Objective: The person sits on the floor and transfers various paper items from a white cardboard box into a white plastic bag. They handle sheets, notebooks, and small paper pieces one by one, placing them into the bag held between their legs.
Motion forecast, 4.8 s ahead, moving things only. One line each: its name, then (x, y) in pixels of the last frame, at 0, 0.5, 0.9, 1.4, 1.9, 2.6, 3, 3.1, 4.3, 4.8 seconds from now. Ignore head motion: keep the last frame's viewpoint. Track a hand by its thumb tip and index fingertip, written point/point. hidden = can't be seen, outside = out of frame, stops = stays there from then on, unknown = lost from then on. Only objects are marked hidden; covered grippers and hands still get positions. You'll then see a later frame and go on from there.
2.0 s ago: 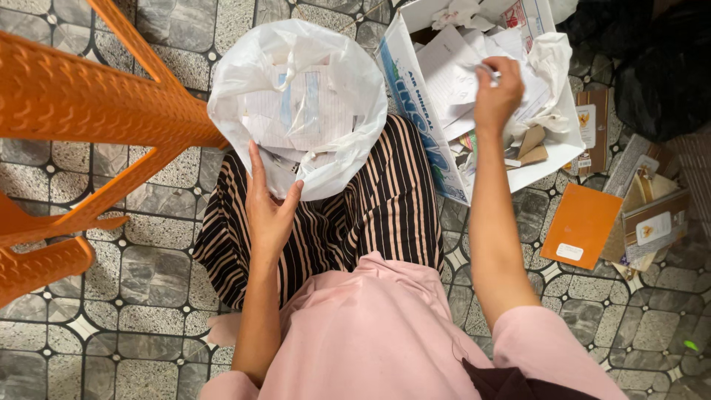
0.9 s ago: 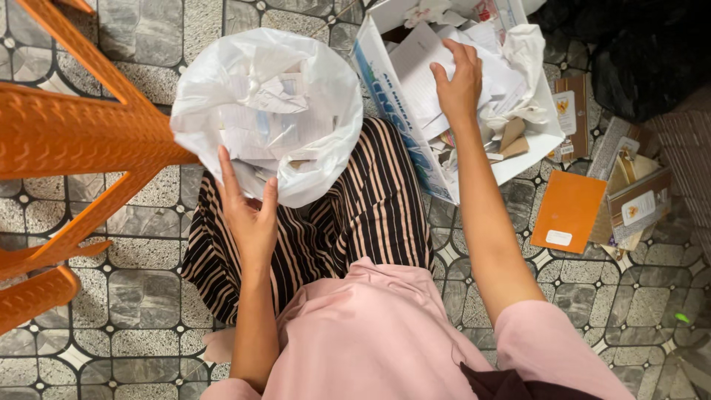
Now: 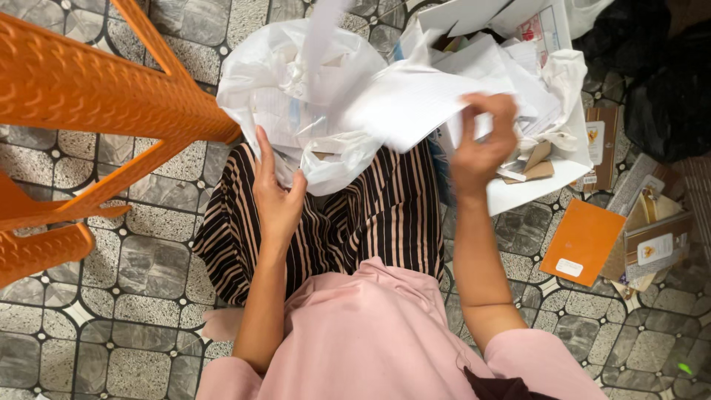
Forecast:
white plastic bag: (300, 106) (301, 93) (299, 99) (309, 99) (302, 92) (310, 110) (313, 112) (314, 114) (289, 108) (308, 108)
white lined paper sheet: (413, 102) (285, 107) (294, 103) (294, 103) (306, 125) (324, 111) (324, 111) (324, 111) hidden hidden
crumpled tissue with red marks: (417, 44) (417, 44) (417, 44) (289, 149) hidden hidden hidden hidden hidden hidden
large white written sheets: (489, 67) (489, 67) (489, 67) (489, 67) (489, 67) (489, 67) (489, 67) (472, 97) (303, 128) (311, 137)
left hand: (299, 171)/(254, 123) (295, 182)/(253, 131) (293, 178)/(240, 132) (304, 186)/(249, 135) (289, 184)/(235, 129) (293, 184)/(258, 140) (299, 185)/(264, 144) (299, 187)/(267, 143) (295, 193)/(239, 141) (302, 188)/(252, 138)
right hand: (465, 107)/(466, 105) (268, 118)/(266, 68) (329, 114)/(327, 87) (314, 159)/(291, 137) (300, 114)/(298, 85) (458, 91)/(480, 62) (476, 113)/(499, 96) (474, 113)/(509, 87) (305, 179)/(302, 174) (478, 108)/(506, 82)

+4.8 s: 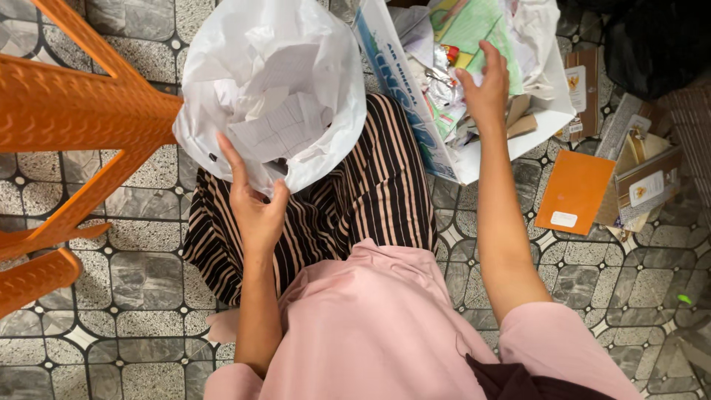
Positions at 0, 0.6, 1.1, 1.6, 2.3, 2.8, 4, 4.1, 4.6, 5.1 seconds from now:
white plastic bag: (271, 94) (263, 96) (265, 92) (256, 93) (263, 97) (262, 103) (264, 91) (267, 90) (258, 99) (256, 101)
crumpled pale lilac paper: (414, 31) (440, 20) (277, 137) (273, 135) (273, 135) (273, 135) hidden hidden hidden hidden
crumpled off-white tissue: hidden hidden (417, 41) (417, 41) (490, 23) (312, 89) (281, 136) (281, 136) (281, 136) hidden
clear wrapper with green and yellow label: hidden hidden hidden hidden hidden (416, 80) (407, 47) (423, 36) (282, 117) (266, 133)
left hand: (279, 181)/(215, 136) (274, 178)/(223, 137) (284, 187)/(230, 138) (284, 184)/(238, 140) (276, 170)/(236, 134) (268, 175)/(223, 130) (285, 172)/(252, 137) (283, 173)/(248, 139) (279, 172)/(237, 134) (255, 182)/(191, 144)
right hand: (456, 71)/(482, 38) (447, 30)/(463, 10) (290, 180)/(280, 154) (425, 48)/(440, 24) (509, 25)/(513, 18) (340, 90)/(344, 80) (420, 65)/(423, 59) (440, 52)/(443, 47) (326, 127)/(326, 121) (332, 173)/(298, 161)

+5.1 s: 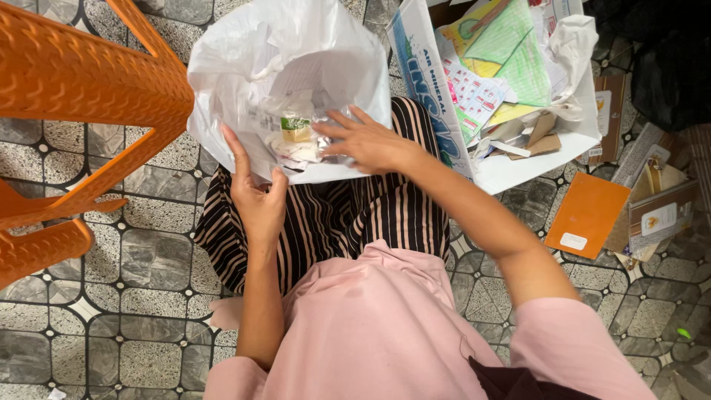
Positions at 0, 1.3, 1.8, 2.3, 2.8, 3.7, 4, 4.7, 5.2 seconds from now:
white plastic bag: (289, 89) (307, 85) (303, 86) (309, 81) (309, 82) (308, 85) (311, 84) (311, 84) (302, 87)
colourful crayon drawing with printed paper: (491, 47) (494, 49) (308, 107) (346, 117) (346, 117) (346, 117) (346, 117) (346, 117) hidden
torn lined paper piece: hidden hidden (466, 50) (466, 50) (494, 26) (303, 130) stops
pink and blue package: (449, 85) (449, 85) (449, 85) (449, 85) (449, 85) (435, 54) (431, 46) (496, 47) (301, 101)
left hand: (278, 169)/(221, 125) (299, 164)/(258, 120) (294, 172)/(241, 124) (302, 164)/(256, 124) (308, 170)/(270, 122) (308, 160)/(260, 118) (311, 156)/(265, 113) (303, 166)/(262, 118) (297, 177)/(246, 131)
right hand: (351, 169)/(319, 154) (542, 58)/(549, 54) (304, 165)/(310, 160) (460, 56)/(459, 51) (483, 52)/(489, 35) (432, 69)/(432, 53) (428, 60)/(448, 39) (505, 39)/(538, 8) (308, 132)/(297, 114)

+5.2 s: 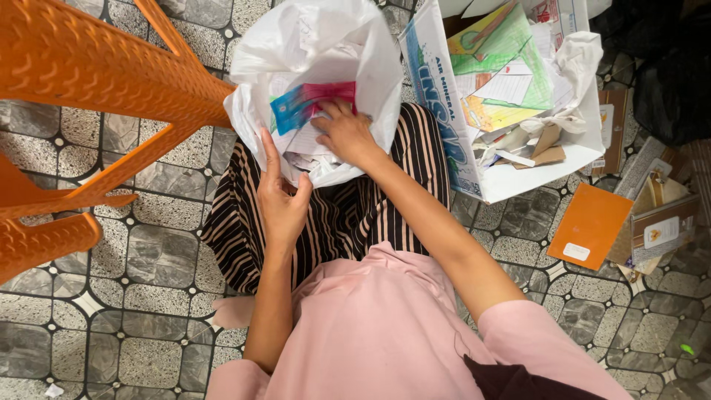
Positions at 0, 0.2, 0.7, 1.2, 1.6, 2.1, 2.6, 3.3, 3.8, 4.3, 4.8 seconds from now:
white plastic bag: (315, 91) (312, 90) (322, 92) (317, 91) (318, 87) (320, 86) (318, 89) (317, 93) (323, 95) (343, 95) (341, 93)
green and yellow crayon drawing: (500, 69) (500, 69) (504, 60) (565, 33) (330, 95) (355, 87) stops
drawing of green mountains: hidden hidden hidden (488, 68) (488, 68) (488, 68) (463, 74) (315, 107) (320, 131) stops
angular white paper piece: hidden hidden hidden hidden hidden hidden hidden hidden (475, 105) (467, 104) (461, 64)
left hand: (305, 178)/(259, 130) (303, 174)/(259, 129) (318, 157)/(279, 115) (309, 166)/(273, 121) (309, 173)/(262, 128) (314, 166)/(278, 126) (320, 177)/(281, 128) (318, 174)/(267, 124) (320, 180)/(275, 125) (328, 169)/(313, 157) (309, 162)/(297, 161)
right hand: (317, 135)/(308, 117) (335, 141)/(326, 119) (523, 56)/(540, 39) (554, 68)/(557, 65) (317, 164)/(318, 160) (424, 109)/(420, 98) (470, 93)/(487, 49) (340, 133)/(335, 126) (385, 167)/(355, 132) (463, 123)/(482, 108) (463, 98)/(478, 95)

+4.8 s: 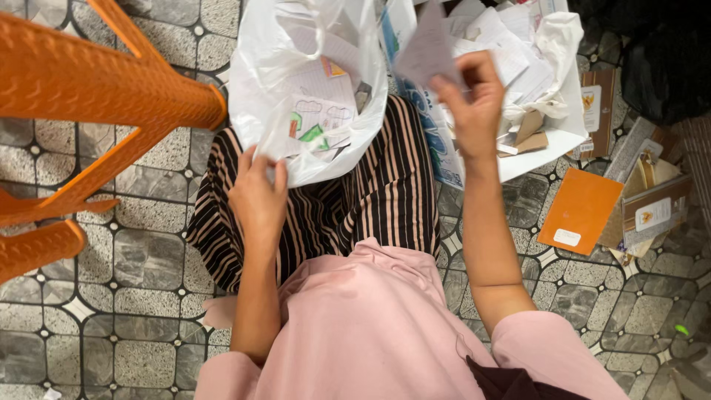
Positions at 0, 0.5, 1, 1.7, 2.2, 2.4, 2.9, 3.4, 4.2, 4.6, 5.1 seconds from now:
white plastic bag: (309, 89) (292, 102) (299, 104) (297, 105) (300, 104) (299, 106) (292, 104) (296, 102) (293, 105) (291, 100) (289, 96)
angular white paper piece: (428, 50) (304, 115) (304, 115) (304, 115) (304, 115) hidden hidden hidden hidden hidden hidden
creased white paper sheets: hidden (465, 64) (465, 64) (466, 58) (465, 37) (334, 98) (296, 115) (288, 125) (288, 125) hidden hidden
cream lined paper with white scraps: hidden hidden hidden hidden hidden (472, 76) (472, 76) (482, 81) (357, 73) (299, 91) (292, 114)
left hand: (280, 163)/(270, 163) (230, 186)/(209, 143) (297, 165)/(289, 142) (275, 167)/(261, 132) (271, 163)/(230, 117) (271, 161)/(225, 114) (269, 165)/(218, 116) (270, 150)/(234, 108) (269, 158)/(230, 113) (267, 160)/(225, 115) (258, 163)/(210, 115)
right hand: (433, 86)/(448, 82) (331, 183)/(313, 148) (410, 125)/(403, 109) (453, 83)/(464, 76) (482, 71)/(500, 67) (375, 107)/(380, 99) (307, 155)/(292, 108) (479, 73)/(493, 55) (377, 139)/(375, 132) (292, 154)/(286, 142) (284, 156)/(270, 115)

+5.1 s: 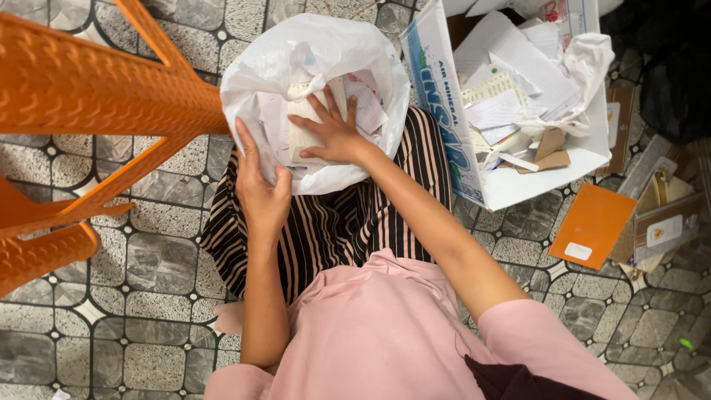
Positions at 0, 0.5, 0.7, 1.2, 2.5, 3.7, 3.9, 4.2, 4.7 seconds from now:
white lined paper sheet: (533, 67) (533, 67) (525, 64) (523, 61) (313, 110) (316, 113) (316, 113) hidden hidden
red-edged paper with cream slip: hidden hidden hidden (482, 89) (482, 89) (391, 99) (363, 108) (317, 115) (327, 112)
left hand: (279, 169)/(235, 120) (295, 166)/(259, 120) (300, 165)/(265, 122) (305, 170)/(266, 125) (292, 173)/(244, 123) (316, 178)/(277, 125) (315, 180)/(273, 129) (310, 179)/(264, 127) (318, 171)/(271, 127)
right hand: (301, 161)/(289, 119) (496, 72)/(506, 53) (505, 84)/(521, 70) (533, 73)/(540, 71) (327, 160)/(318, 150) (410, 107)/(424, 101) (376, 102)/(404, 104) (330, 172)/(315, 143) (444, 91)/(447, 76)

